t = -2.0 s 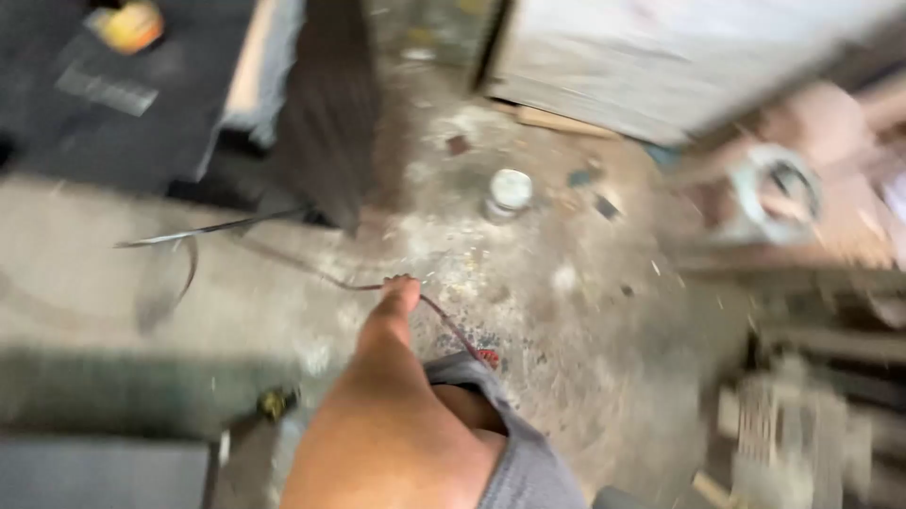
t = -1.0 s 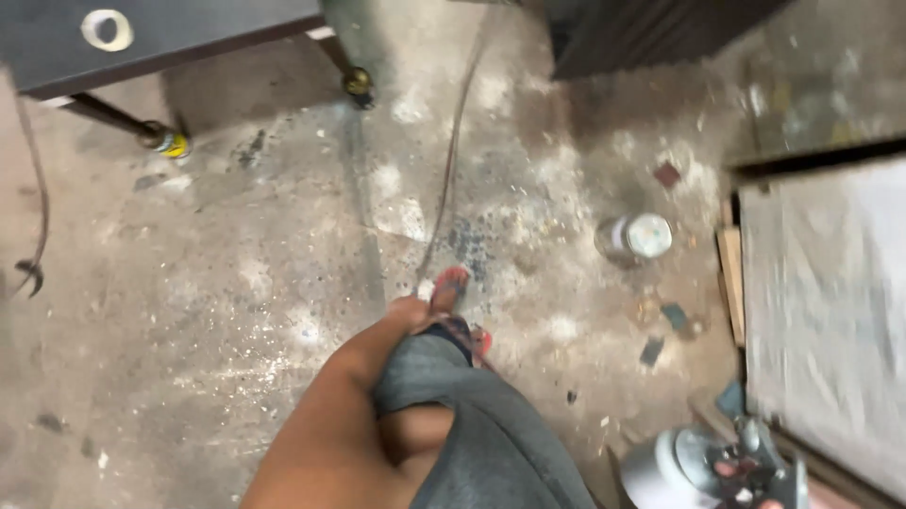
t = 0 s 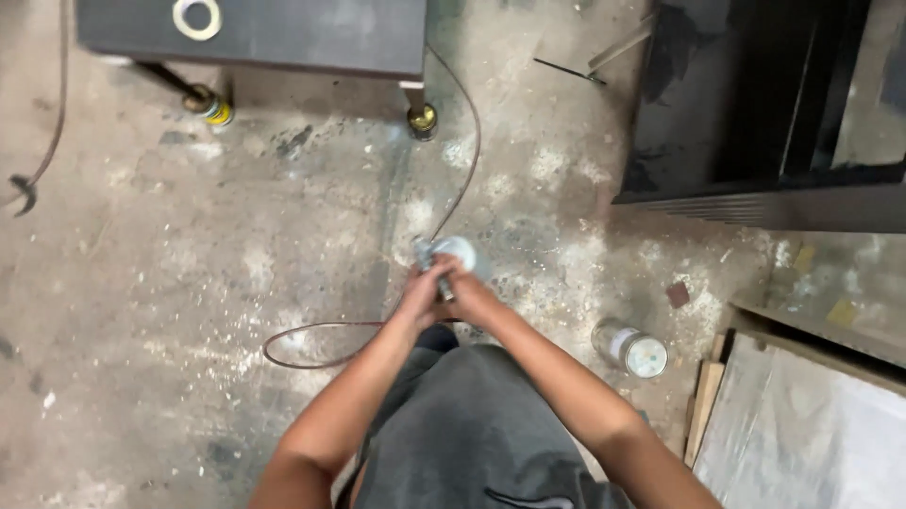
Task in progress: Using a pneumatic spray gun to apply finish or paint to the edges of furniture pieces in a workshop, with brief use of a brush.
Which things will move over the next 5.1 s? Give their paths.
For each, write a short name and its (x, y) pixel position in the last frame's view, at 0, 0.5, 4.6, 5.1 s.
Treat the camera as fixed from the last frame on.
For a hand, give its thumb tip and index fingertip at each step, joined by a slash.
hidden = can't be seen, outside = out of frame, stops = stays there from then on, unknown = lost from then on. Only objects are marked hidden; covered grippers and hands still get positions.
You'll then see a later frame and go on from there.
metal spray gun with paint cup: (444, 262) (444, 233) hidden hidden
dark red air hose: (304, 328) (340, 220) hidden hidden
left hand: (453, 253)/(437, 256) (447, 251)/(434, 231) unknown
right hand: (438, 303)/(439, 274) (508, 223)/(514, 207) outside outside

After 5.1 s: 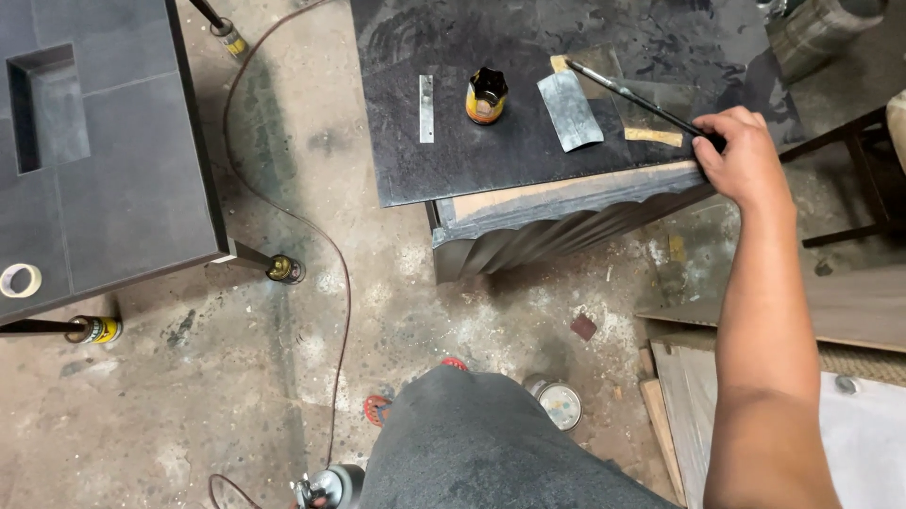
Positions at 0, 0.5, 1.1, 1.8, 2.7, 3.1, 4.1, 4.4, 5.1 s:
metal spray gun with paint cup: hidden (328, 495) (334, 495) outside outside outside (196, 367) (222, 350) (212, 360)
dark red air hose: hidden (233, 489) (211, 498) outside outside outside (176, 419) (177, 420) (167, 423)
right hand: (701, 140)/(696, 123) (701, 134)/(708, 106) (426, 498)/(494, 442) outside outside outside (203, 354)/(203, 356) (226, 335)/(227, 341) (221, 357)/(221, 352)

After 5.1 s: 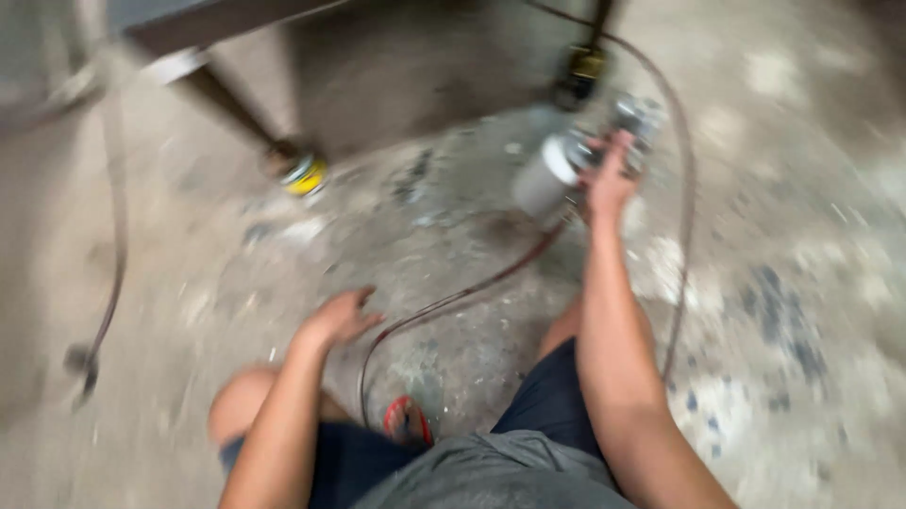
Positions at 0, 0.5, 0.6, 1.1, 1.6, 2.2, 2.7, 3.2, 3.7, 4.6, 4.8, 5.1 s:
metal spray gun with paint cup: (583, 158) (469, 206) (463, 207) (504, 184) (502, 191) (508, 190) (516, 199) (517, 200) (508, 194) (593, 152) (609, 152) (648, 128)
dark red air hose: (474, 288) (455, 330) (455, 334) (503, 320) (484, 313) (496, 308) (507, 307) (509, 311) (492, 304) (540, 280) (575, 250) (561, 253)
left hand: (382, 318)/(372, 288) (390, 304)/(385, 279) (382, 307)/(380, 279) (442, 268)/(450, 260) (492, 242)/(498, 235) (513, 232)/(519, 237) (526, 239)/(529, 243) (529, 242)/(531, 245) (490, 287)/(483, 267) (557, 221)/(554, 209) (562, 301)/(558, 284) (479, 282)/(492, 239)
right hand: (626, 136)/(601, 142) (487, 168)/(471, 188) (479, 170)/(468, 178) (506, 167)/(494, 178) (497, 169)/(493, 185) (528, 153)/(512, 173) (536, 162)/(524, 184) (533, 163)/(524, 187) (519, 153)/(507, 186) (626, 137)/(599, 146) (649, 135)/(617, 141) (695, 125)/(661, 119)

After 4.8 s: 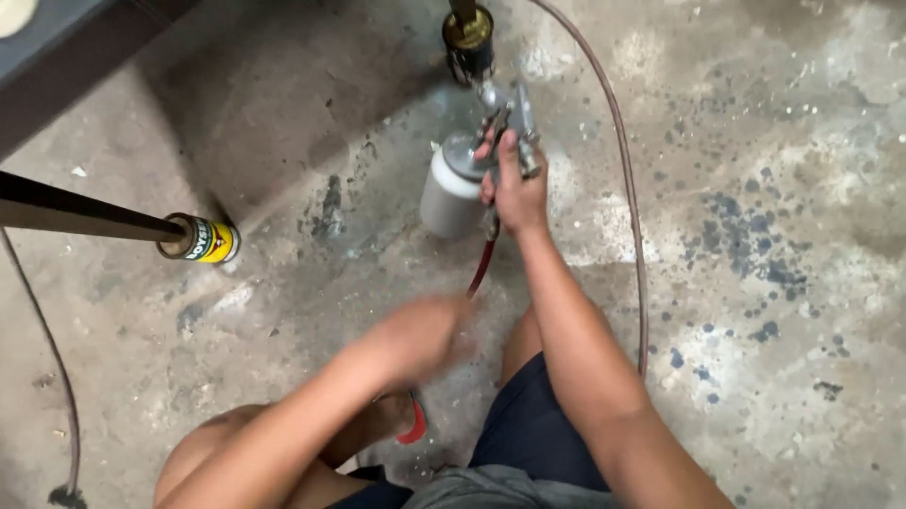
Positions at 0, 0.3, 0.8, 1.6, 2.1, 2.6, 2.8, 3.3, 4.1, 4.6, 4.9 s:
metal spray gun with paint cup: (480, 158) (506, 124) (493, 115) (494, 118) (516, 107) (504, 117) (517, 113) (498, 119) (498, 124) (503, 168) (511, 143)
dark red air hose: (477, 280) (455, 296) (446, 289) (453, 279) (458, 271) (463, 281) (468, 275) (467, 283) (459, 279) (462, 310) (467, 299)
left hand: (479, 340)/(476, 315) (381, 349)/(387, 291) (366, 345)/(365, 297) (370, 360)/(368, 310) (374, 365)/(371, 318) (378, 364)/(375, 316) (378, 366)/(380, 318) (379, 369)/(384, 322) (380, 368)/(385, 333) (382, 364)/(386, 336) (379, 367)/(388, 325)
right hand: (513, 129)/(488, 140) (552, 110)/(521, 106) (533, 104)/(501, 102) (527, 107)/(497, 104) (556, 91)/(528, 89) (538, 102)/(508, 100) (556, 96)/(526, 94) (523, 110)/(497, 109) (533, 117)/(504, 111) (527, 129)/(512, 148) (548, 126)/(522, 131)

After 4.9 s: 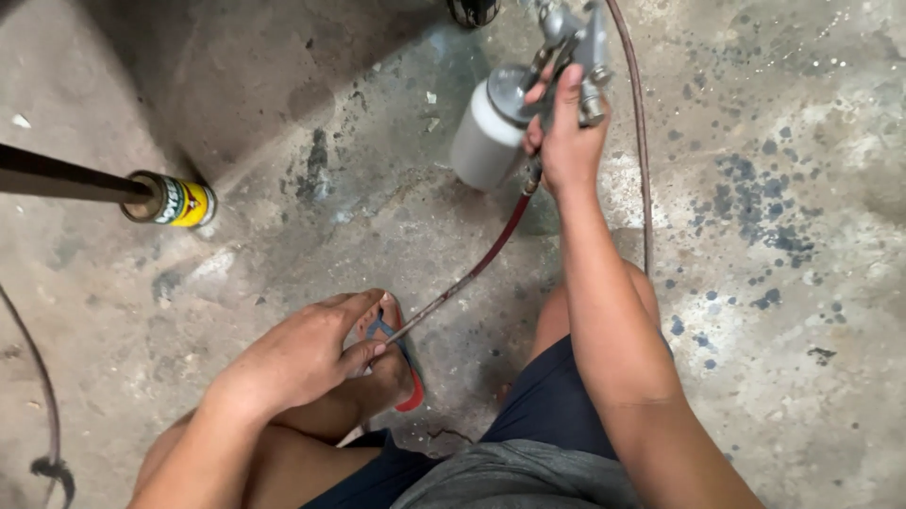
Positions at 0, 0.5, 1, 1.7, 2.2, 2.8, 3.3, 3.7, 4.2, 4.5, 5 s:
metal spray gun with paint cup: (529, 93) (525, 90) (523, 106) (517, 107) (534, 72) (517, 115) (515, 117) (515, 89) (509, 114) (511, 124) (528, 94)
dark red air hose: (474, 271) (466, 263) (472, 275) (466, 278) (458, 261) (463, 286) (456, 287) (459, 258) (468, 268) (472, 275) (476, 272)
left hand: (380, 346)/(387, 300) (382, 345)/(383, 309) (373, 341)/(380, 306) (376, 342)/(372, 325) (369, 346)/(377, 336) (421, 426)/(441, 406) (404, 432)/(424, 446) (423, 395)/(428, 333) (408, 389)/(413, 316) (397, 388)/(408, 317) (397, 369)/(402, 309)
right hand: (575, 72)/(541, 78) (579, 69)/(541, 71) (563, 74)/(535, 86) (562, 74)/(531, 89) (608, 58)/(559, 51) (557, 70)/(531, 91) (549, 87)/(525, 98) (561, 75)/(528, 69) (544, 76)/(518, 90) (538, 80)/(519, 103) (567, 62)/(535, 73)

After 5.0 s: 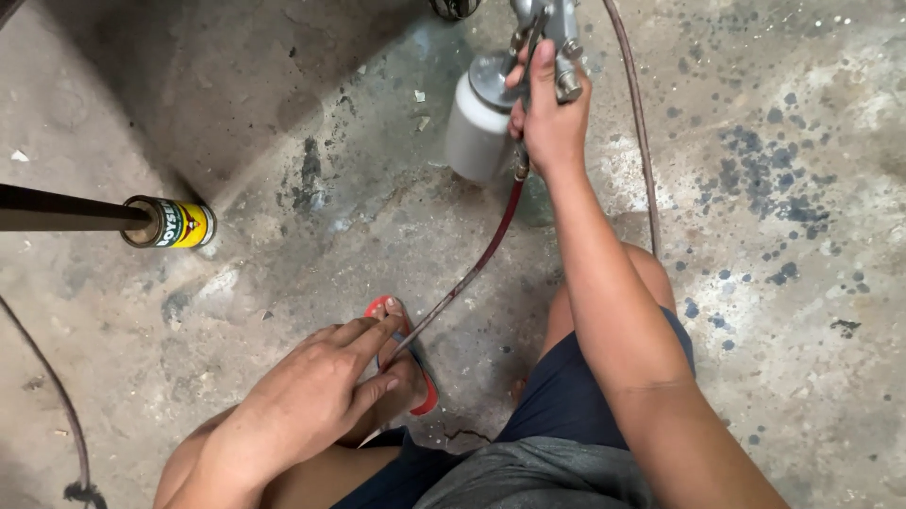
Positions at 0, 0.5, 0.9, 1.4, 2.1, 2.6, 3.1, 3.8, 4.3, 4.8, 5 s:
metal spray gun with paint cup: (511, 85) (522, 60) (525, 66) (522, 65) (511, 101) (516, 86) (514, 102) (516, 121) (345, 156) (233, 326) (185, 357)
dark red air hose: (474, 271) (477, 259) (485, 267) (492, 267) (485, 276) (484, 278) (486, 285) (492, 287) (391, 320) (306, 471) (269, 477)
left hand: (400, 377)/(402, 316) (395, 376)/(402, 309) (397, 372)/(406, 311) (392, 369)/(405, 305) (396, 371)/(404, 307) (397, 369)/(404, 327) (403, 368)/(404, 315) (408, 370)/(409, 313) outside/(332, 440) outside/(329, 489) outside/(317, 471)
right hand: (547, 49)/(517, 63) (572, 38)/(530, 36) (569, 46)/(528, 44) (559, 53)/(518, 51) (533, 65)/(513, 81) (554, 54)/(522, 70) (543, 60)/(521, 82) (537, 79)/(522, 104) (338, 117)/(349, 141) (225, 293)/(224, 311) (165, 343)/(179, 344)

